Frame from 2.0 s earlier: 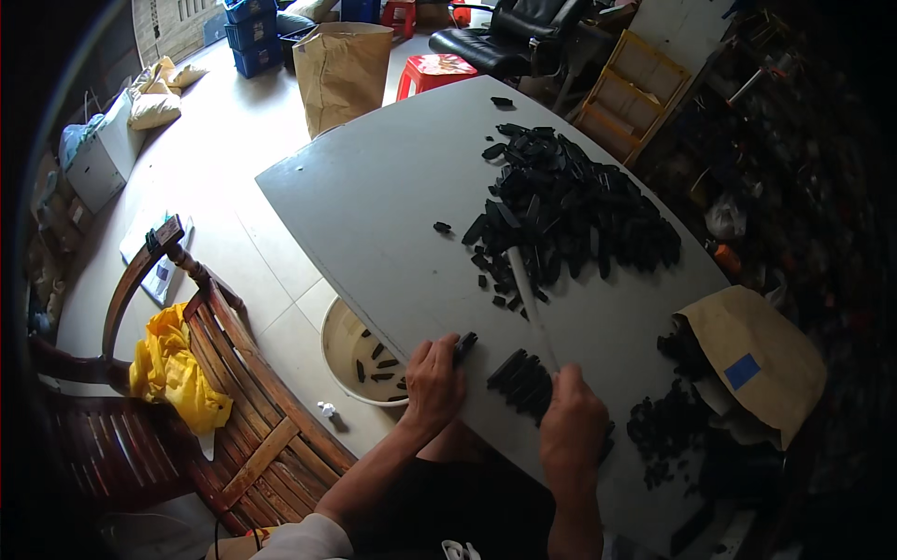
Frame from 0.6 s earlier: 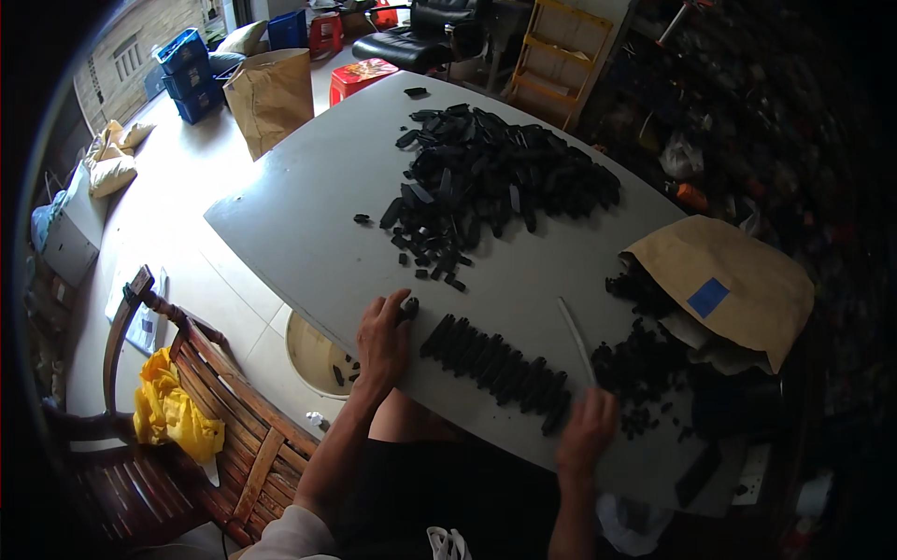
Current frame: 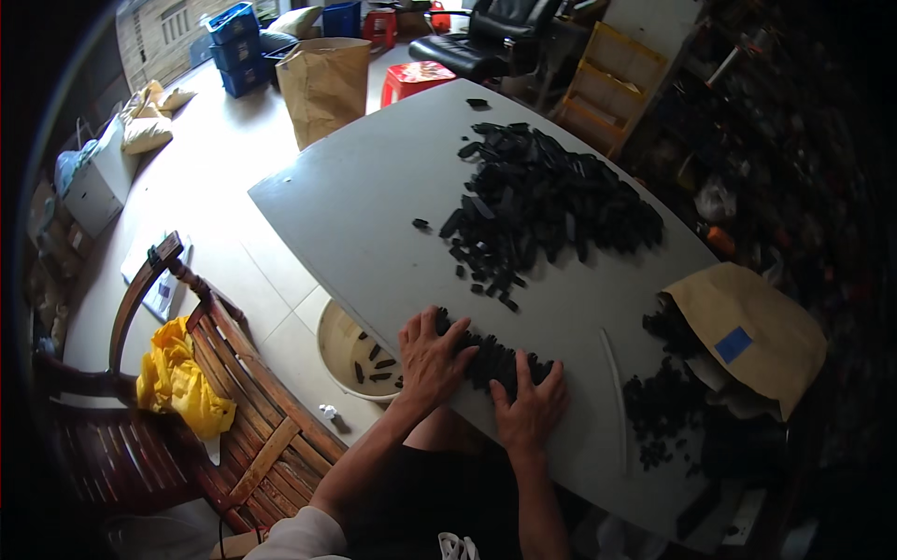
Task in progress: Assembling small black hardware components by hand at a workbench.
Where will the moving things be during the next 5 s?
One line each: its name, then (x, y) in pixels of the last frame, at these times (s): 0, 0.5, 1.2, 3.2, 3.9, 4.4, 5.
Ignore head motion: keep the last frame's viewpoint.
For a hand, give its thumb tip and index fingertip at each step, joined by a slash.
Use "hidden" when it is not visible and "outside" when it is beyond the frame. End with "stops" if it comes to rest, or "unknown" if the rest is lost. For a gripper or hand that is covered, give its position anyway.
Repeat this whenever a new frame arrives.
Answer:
translucent white stick: (618, 395) (618, 395) (618, 395) (618, 395) (674, 425) (714, 517) hidden
row of assembled black plastic housings: (489, 360) (462, 344) (469, 348) (364, 355) hidden hidden hidden
left hand: (470, 350)/(465, 319) (425, 314)/(423, 284) (447, 348)/(434, 298) (358, 349)/(358, 335) (488, 331)/(504, 320) (505, 327)/(520, 315) (560, 232)/(567, 219)
right hand: (495, 381)/(524, 351) (473, 335)/(487, 311) (466, 319)/(471, 317) (379, 380)/(378, 364) (643, 481)/(649, 485) (693, 542)/(689, 543) (703, 451)/(710, 442)

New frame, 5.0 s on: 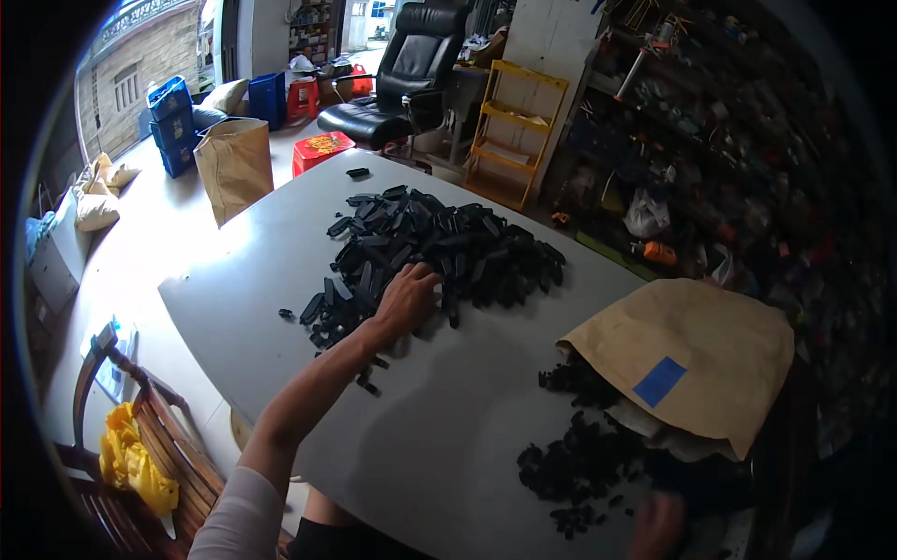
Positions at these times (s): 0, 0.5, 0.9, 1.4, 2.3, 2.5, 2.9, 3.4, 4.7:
bunch of loose black plastic housings: (455, 287) (470, 284) (471, 336) (465, 423) (458, 415) stops
oblong black plastic housing: hidden hidden hidden hidden (457, 475) (473, 465) (472, 464) (470, 464) (472, 472)
left hand: (436, 298)/(441, 283) (466, 293)/(461, 260) (456, 355)/(457, 312) (450, 411)/(465, 387) (459, 501)/(480, 480) (457, 500)/(477, 478) (452, 499)/(473, 476) (449, 498)/(475, 477) (457, 489)/(484, 476)
right hand: (650, 504)/(657, 493) (481, 284)/(495, 265) (467, 348)/(486, 323) (505, 439)/(519, 406) (558, 494)/(563, 481) (609, 492)/(622, 474) (638, 451)/(656, 436) (599, 495)/(615, 478) (541, 516)/(549, 509)

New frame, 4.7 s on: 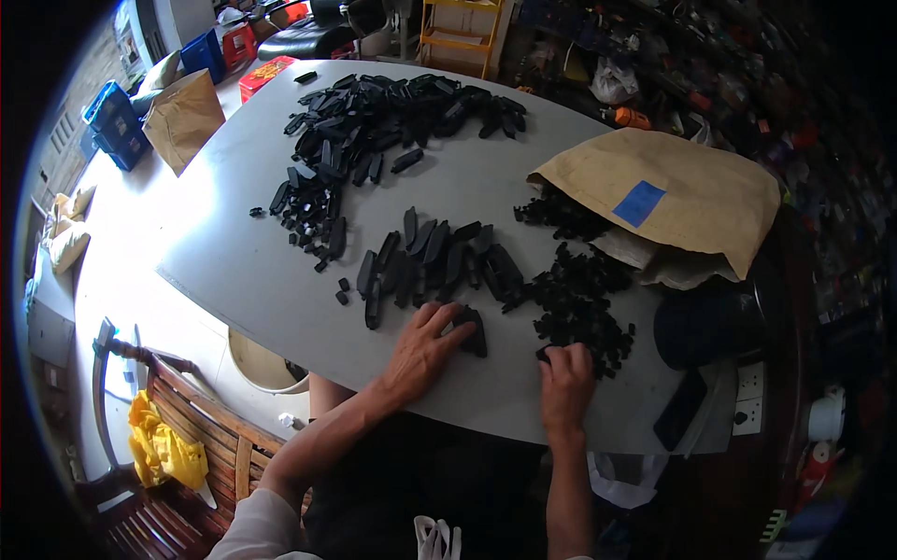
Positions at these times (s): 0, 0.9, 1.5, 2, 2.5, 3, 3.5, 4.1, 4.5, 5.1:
oblong black plastic housing: (461, 322) (469, 359) (479, 368) (455, 362) (457, 364) (454, 364) (452, 367) (448, 369) (450, 377) (458, 376)
oblong black plastic housing: (476, 333) (498, 323) stops
small black plastic clip: (544, 354) (499, 374) (496, 367) (511, 368) (510, 359) (473, 368) (466, 368) hidden hidden hidden
left hand: (451, 345)/(474, 323) (468, 369)/(476, 349) (482, 393)/(491, 357) (436, 375)/(444, 345) (435, 374)/(437, 353) (440, 373)/(440, 355) (441, 376)/(443, 359) (440, 379)/(441, 364) (436, 384)/(440, 369) (433, 380)/(437, 365)
right hand: (543, 366)/(549, 355) (502, 372)/(504, 360) (493, 370)/(498, 359) (530, 377)/(526, 361) (508, 383)/(502, 369) (483, 373)/(479, 358) (475, 371)/(469, 360) (468, 373)/(460, 363) (469, 374)/(471, 372) (571, 384)/(577, 378)

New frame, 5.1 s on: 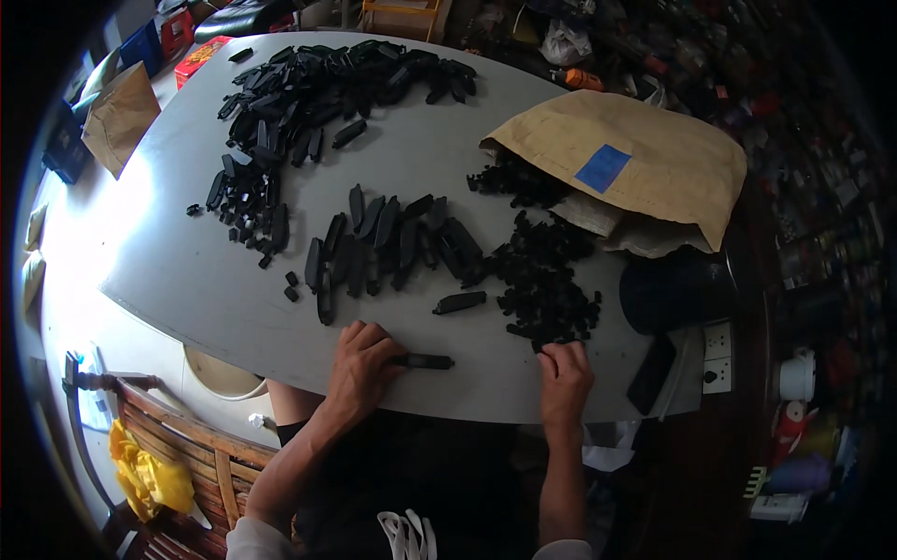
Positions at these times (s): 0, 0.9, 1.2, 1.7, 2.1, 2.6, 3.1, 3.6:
small black plastic clip: (540, 347) (458, 361) (426, 353) (423, 355) hidden hidden hidden hidden
small black plastic clip: hidden hidden hidden hidden hidden hidden (518, 328) (495, 334)
left hand: (399, 368)/(401, 352) (410, 370)/(409, 352) (411, 370)/(407, 351) (414, 369)/(409, 355) (414, 369)/(409, 357) (411, 374)/(406, 362) (422, 341)/(420, 316) (440, 328)/(444, 311)
right hand: (541, 357)/(547, 350) (458, 355)/(452, 343) (428, 353)/(431, 356) (424, 356)/(430, 358) (427, 355)/(437, 353) (419, 356)/(436, 349) (515, 334)/(521, 324) (500, 337)/(503, 333)

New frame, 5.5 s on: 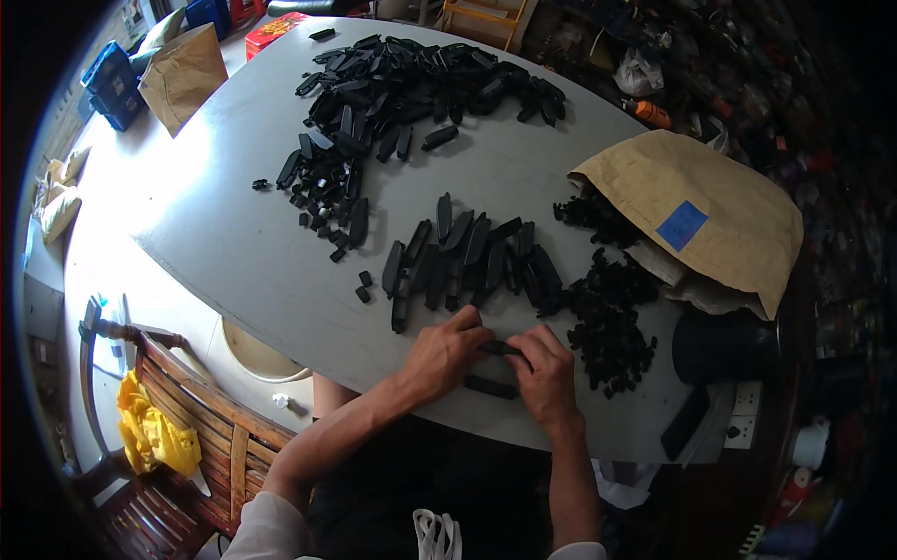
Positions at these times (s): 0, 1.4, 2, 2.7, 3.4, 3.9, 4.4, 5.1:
oblong black plastic housing: (496, 347) (499, 361) (484, 355) (483, 358) (488, 380) stops
oblong black plastic housing: hidden hidden hidden hidden (524, 320) (515, 341) (511, 353) (511, 354)
small black plastic clip: hidden (603, 388) (491, 352) hidden hidden hidden hidden hidden
small black plastic clip: hidden hidden hidden hidden hidden (587, 365) (574, 356) (527, 359)
left hand: (482, 355)/(488, 338) (469, 364)/(484, 342) (478, 364)/(482, 347) (477, 366)/(482, 356) (480, 354)/(494, 329) (500, 348)/(517, 331) (489, 357)/(502, 339) (496, 357)/(506, 343)
right hand: (513, 355)/(513, 341) (605, 393)/(610, 386) (492, 354)/(493, 356) (499, 355)/(517, 351) (526, 340)/(544, 325) (579, 367)/(592, 363) (572, 361)/(577, 355) (536, 362)/(533, 351)

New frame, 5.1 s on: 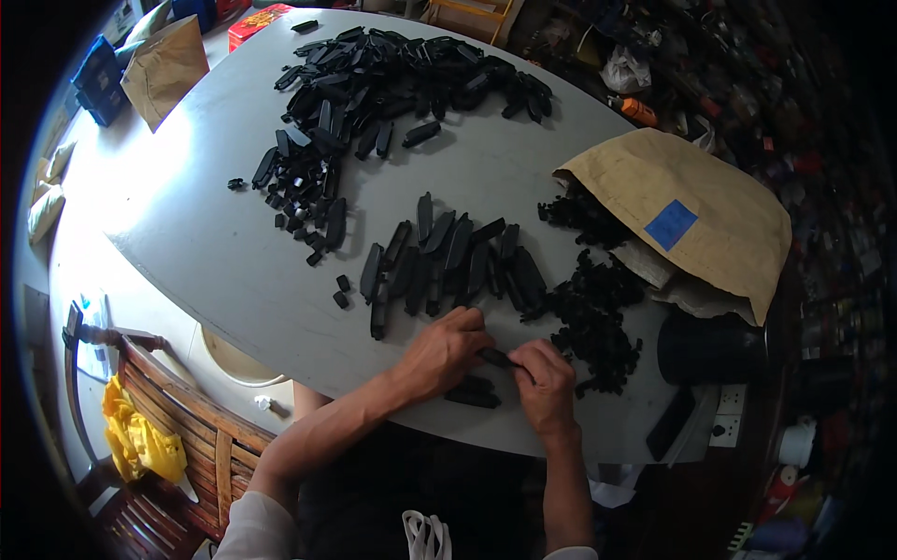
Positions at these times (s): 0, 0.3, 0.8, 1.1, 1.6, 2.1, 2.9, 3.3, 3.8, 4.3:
oblong black plastic housing: (493, 357) (489, 354) (481, 370) (474, 370) (487, 369) (493, 368) (494, 362) (481, 357) stops
small black plastic clip: hidden hidden hidden hidden hidden (597, 370) (532, 369) (490, 356) hidden hidden
left hand: (478, 361)/(488, 346) (479, 360)/(485, 347) (466, 373)/(478, 358) (463, 374)/(474, 364) (465, 373)/(478, 356) (466, 370)/(477, 352) stops
right hand: (519, 365)/(516, 354) (513, 363)/(507, 360) (498, 377)/(510, 373) (497, 376)/(494, 375) (596, 372)/(603, 365) (595, 378)/(603, 368) (531, 370)/(534, 358) (491, 362)/(491, 363) (490, 357)/(495, 351) (492, 362)/(510, 354)

